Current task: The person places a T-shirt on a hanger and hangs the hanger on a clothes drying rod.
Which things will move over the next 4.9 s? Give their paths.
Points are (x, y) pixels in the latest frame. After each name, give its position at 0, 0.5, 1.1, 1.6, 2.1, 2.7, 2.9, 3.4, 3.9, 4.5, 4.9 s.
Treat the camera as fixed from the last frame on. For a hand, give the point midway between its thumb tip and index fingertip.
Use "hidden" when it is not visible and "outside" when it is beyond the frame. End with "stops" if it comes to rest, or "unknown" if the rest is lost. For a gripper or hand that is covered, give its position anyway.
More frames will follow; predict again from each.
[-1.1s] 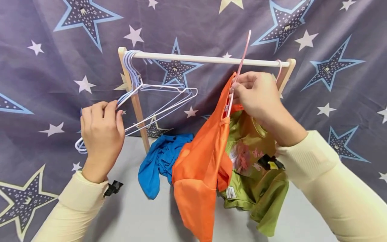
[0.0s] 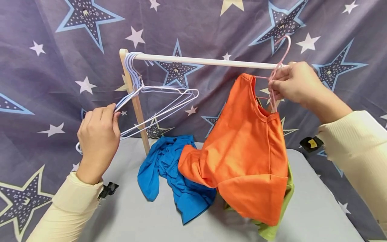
orange T-shirt: (243, 151) (242, 157) (242, 158) (241, 158) (231, 158) (233, 150) stops
pink hanger: (271, 82) (267, 91) (265, 99) (264, 99) (264, 86) (258, 98) stops
white wire hanger: (143, 95) (143, 95) (143, 95) (143, 95) (143, 95) (143, 95) (143, 94) (144, 95) (146, 88) (159, 102) (169, 115)
left hand: (111, 107) (112, 107) (112, 107) (112, 108) (113, 108) (112, 107) (113, 108) (110, 107) (112, 104) (123, 120) (136, 132)
right hand: (262, 85) (259, 93) (258, 103) (262, 106) (249, 112) (195, 113) (184, 119) (180, 134) (179, 141) (171, 142) (166, 149)

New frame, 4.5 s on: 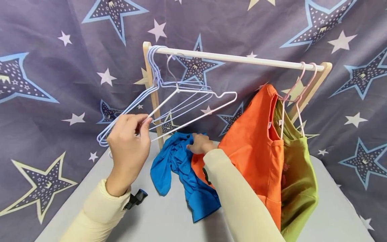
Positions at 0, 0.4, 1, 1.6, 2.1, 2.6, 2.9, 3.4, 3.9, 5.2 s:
white wire hanger: (178, 99) (187, 113) (183, 114) (182, 114) (181, 113) stops
blue T-shirt: (183, 170) (183, 170) (183, 169) (183, 169) (183, 169) (183, 169) (183, 170) (184, 165) (186, 161) (183, 168)
left hand: (144, 115) (155, 128) (155, 130) (153, 130) (153, 130) (152, 130) (151, 130) (149, 130) stops
right hand: (185, 139) (180, 146) (187, 153) (189, 151) (190, 153) (190, 140) (194, 143) (212, 126) (220, 118) (198, 136)

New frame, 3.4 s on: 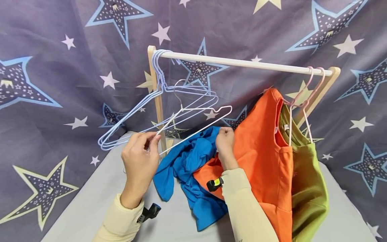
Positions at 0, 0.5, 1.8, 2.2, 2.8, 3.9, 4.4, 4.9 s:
white wire hanger: (183, 117) (183, 116) (183, 117) (182, 115) (183, 116) (176, 116) (176, 120) (171, 118)
blue T-shirt: (188, 169) (190, 166) (187, 173) (193, 170) (194, 176) (198, 167) stops
left hand: (153, 134) (152, 134) (152, 134) (151, 133) (152, 133) (143, 132) (142, 135) (137, 133)
right hand: (215, 129) (224, 121) (202, 139) (207, 141) (210, 153) (224, 120) (227, 116) (222, 111)

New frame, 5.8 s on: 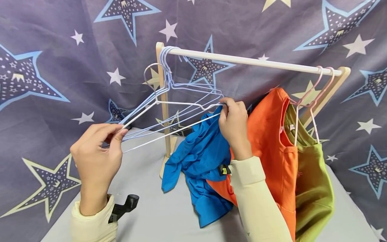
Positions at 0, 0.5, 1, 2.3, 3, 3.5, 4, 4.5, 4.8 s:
white wire hanger: (158, 111) (168, 113) (174, 112) (189, 116) (187, 118) (194, 121) (193, 120) (194, 119) (196, 120)
left hand: (121, 125) (130, 126) (139, 127) (158, 133) (155, 132) (162, 134) (161, 134) (164, 134) (167, 135)
right hand: (218, 103) (213, 104) (207, 101) (208, 106) (210, 111) (201, 113) stops

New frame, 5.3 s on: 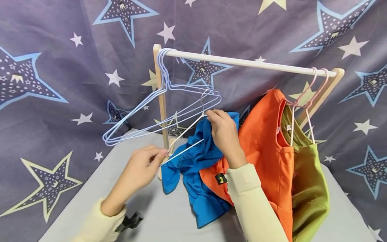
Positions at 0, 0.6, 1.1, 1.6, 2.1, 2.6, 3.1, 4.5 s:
white wire hanger: (203, 118) (207, 116) (208, 115) (217, 112) (220, 113) (220, 116) (218, 119) (216, 119)
left hand: (162, 153) (174, 157) (185, 156) (163, 149) (147, 147) (136, 146) (148, 141) (156, 138)
right hand: (202, 115) (206, 112) (209, 111) (215, 110) (218, 112) (218, 117) stops

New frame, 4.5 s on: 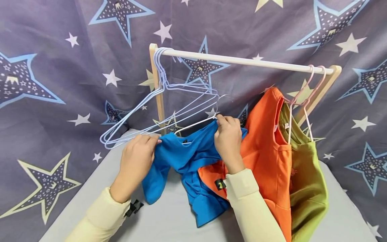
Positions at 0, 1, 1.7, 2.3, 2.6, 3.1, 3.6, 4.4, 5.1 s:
white wire hanger: (214, 118) (218, 119) (202, 124) (211, 123) (208, 123) (203, 120) (188, 103) (176, 104) (172, 103)
blue T-shirt: (189, 159) (192, 160) (192, 162) (191, 158) (191, 158) (190, 156) (182, 152) (176, 151) (176, 153)
left hand: (154, 138) (164, 131) (181, 128) (172, 132) (169, 132) (162, 128) (145, 117) (133, 119) (131, 120)
right hand: (214, 118) (218, 121) (205, 125) (211, 125) (209, 124) (206, 119) (212, 109) (224, 113) (230, 123)

